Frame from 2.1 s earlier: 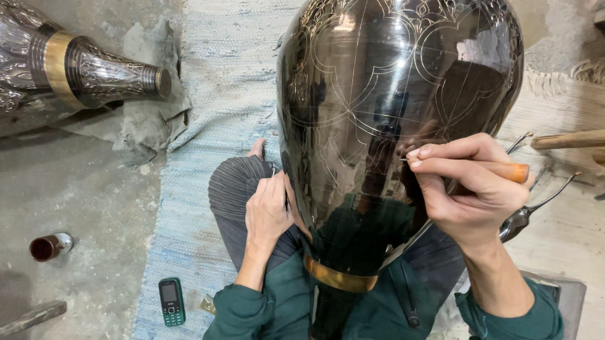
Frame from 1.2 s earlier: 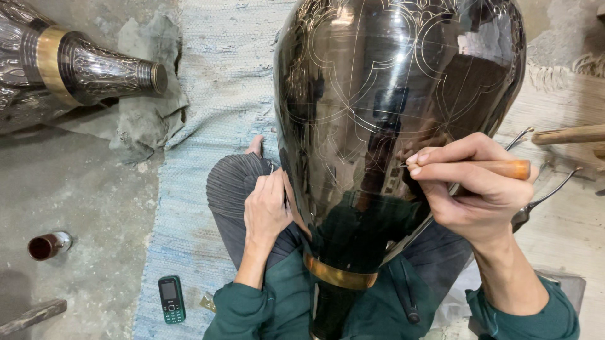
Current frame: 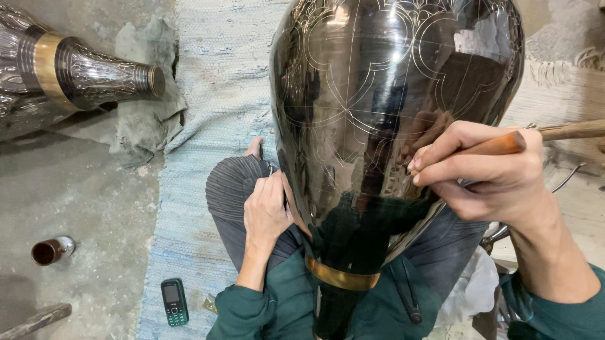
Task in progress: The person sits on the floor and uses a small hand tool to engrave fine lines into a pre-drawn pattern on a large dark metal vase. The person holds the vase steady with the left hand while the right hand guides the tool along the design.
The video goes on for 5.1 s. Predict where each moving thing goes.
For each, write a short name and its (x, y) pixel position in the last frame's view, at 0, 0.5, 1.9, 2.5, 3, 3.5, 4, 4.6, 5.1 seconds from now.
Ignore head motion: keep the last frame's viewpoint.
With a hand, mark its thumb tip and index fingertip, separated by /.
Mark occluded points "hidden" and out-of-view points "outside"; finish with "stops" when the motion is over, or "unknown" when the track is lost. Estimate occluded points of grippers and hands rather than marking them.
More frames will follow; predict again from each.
orange-handled engraving tool: (470, 154) (470, 190) (469, 189) (468, 190) (466, 192) (467, 197) stops
right hand: (429, 169)/(419, 175) (420, 174)/(429, 177) (419, 171)/(427, 181) (416, 178)/(424, 183) (418, 185)/(423, 189) (423, 188)/(424, 193) (426, 192)/(426, 200) (428, 194)/(432, 201) (428, 195)/(432, 200)

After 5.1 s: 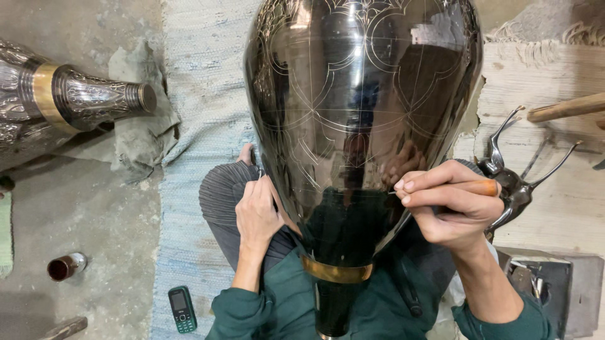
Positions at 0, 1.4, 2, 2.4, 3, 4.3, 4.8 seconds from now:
orange-handled engraving tool: (447, 191) (498, 152) (445, 162) (446, 155) (441, 160) (436, 177) (433, 181)
left hand: (282, 193)/(272, 180) (297, 200)/(279, 178) (297, 197)/(277, 171) (296, 194)/(276, 172) (298, 197)/(275, 166) stops
right hand: (407, 190)/(409, 194) (456, 136)/(473, 121) (411, 140)/(430, 134) (411, 132)/(423, 131) (402, 138)/(411, 142) (398, 153)/(406, 160) (397, 157)/(405, 164)

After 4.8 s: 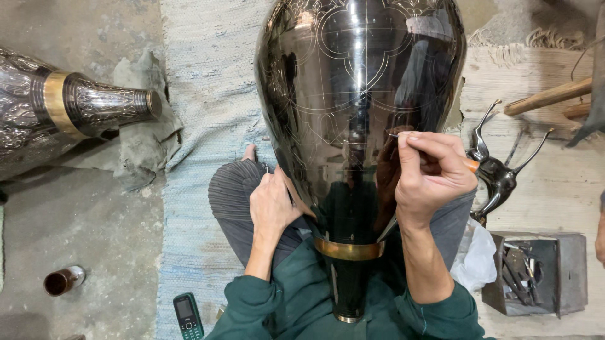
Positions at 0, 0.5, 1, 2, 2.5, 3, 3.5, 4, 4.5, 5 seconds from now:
orange-handled engraving tool: (436, 151) (433, 155) (432, 156) (427, 163) (426, 169) (422, 175) (418, 178) (412, 182) (487, 136) (491, 115)
left hand: (308, 195)/(283, 161) (309, 195)/(284, 162) (305, 192)/(283, 162) (306, 194)/(283, 161) (306, 193)/(284, 161) (307, 195)/(282, 160) (307, 194)/(281, 163) (308, 195)/(280, 161) (307, 196)/(269, 155) (309, 190)/(271, 150)
right hand: (402, 135)/(410, 140) (398, 139)/(405, 145) (397, 143)/(405, 147) (394, 144)/(401, 151) (394, 151)/(402, 156) (390, 156)/(396, 163) (384, 161)/(389, 167) (376, 166)/(382, 171) (461, 122)/(467, 114) (461, 35)/(439, 45)

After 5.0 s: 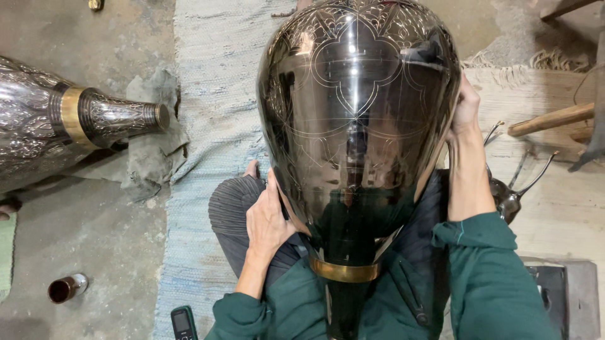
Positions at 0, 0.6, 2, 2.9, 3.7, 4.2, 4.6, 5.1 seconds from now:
orange-handled engraving tool: (481, 146) (485, 119) (422, 138) (424, 150) (424, 157) (425, 156) (424, 149) (430, 170)
left hand: (304, 208)/(267, 167) (294, 216)/(282, 181) stops
right hand: (459, 61)/(438, 70) (444, 126)/(456, 97) (381, 139)/(383, 139) (384, 150)/(387, 155) (385, 160)/(389, 164) (389, 165)/(389, 166) (393, 167)/(390, 169) (389, 167)/(395, 174)

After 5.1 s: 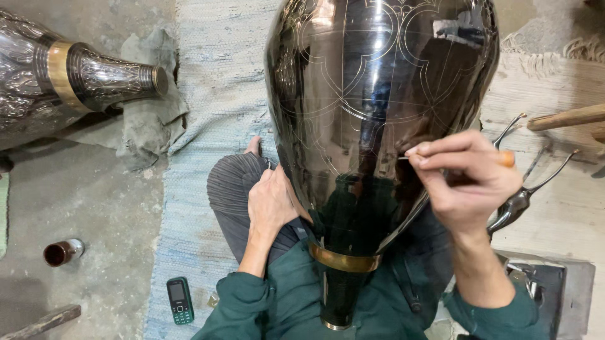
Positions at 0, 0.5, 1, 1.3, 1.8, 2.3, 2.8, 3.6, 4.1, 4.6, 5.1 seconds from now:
orange-handled engraving tool: (459, 159) (452, 169) (452, 166) (451, 165) (454, 168) (458, 174) (461, 176) (498, 138) (516, 118) (470, 150) (469, 154)
left hand: (299, 194)/(287, 158) (294, 194)/(288, 164) (292, 194)/(288, 161) (293, 194)/(289, 160) (293, 191)/(288, 166) (291, 188)/(289, 168) (294, 188)/(290, 166) (305, 190)/(274, 144) (299, 196)/(292, 168) stops
right hand: (412, 152)/(419, 160) (412, 153)/(418, 164) (407, 153)/(415, 164) (405, 159)/(414, 167) (407, 164)/(416, 170) (412, 171)/(421, 178) (418, 175)/(425, 180) (497, 54)/(464, 51) (499, 94)/(508, 74) (436, 132)/(457, 125) (432, 132)/(444, 133)

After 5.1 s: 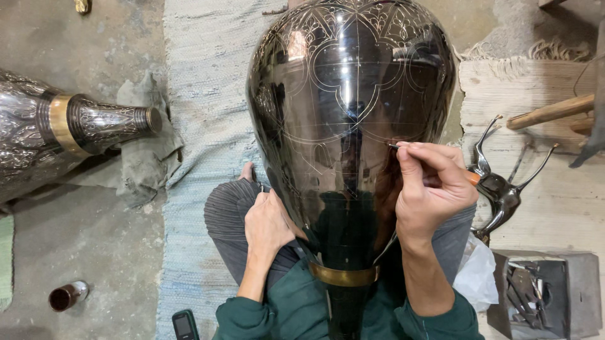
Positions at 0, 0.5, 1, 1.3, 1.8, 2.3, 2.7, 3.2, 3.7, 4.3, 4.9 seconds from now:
orange-handled engraving tool: (436, 163) (432, 165) (430, 171) (429, 177) (427, 180) (425, 183) (423, 184) (419, 190) (420, 187) (418, 196) (414, 204)
right hand: (400, 146)/(410, 147) (396, 150)/(405, 153) (396, 156)/(404, 160) (395, 161)/(402, 164) (392, 165)/(402, 168) (391, 166)/(399, 170) (387, 168)/(394, 172) (387, 173)/(394, 176) (385, 170)/(394, 174) (385, 176)/(391, 180) (380, 183)/(385, 189)

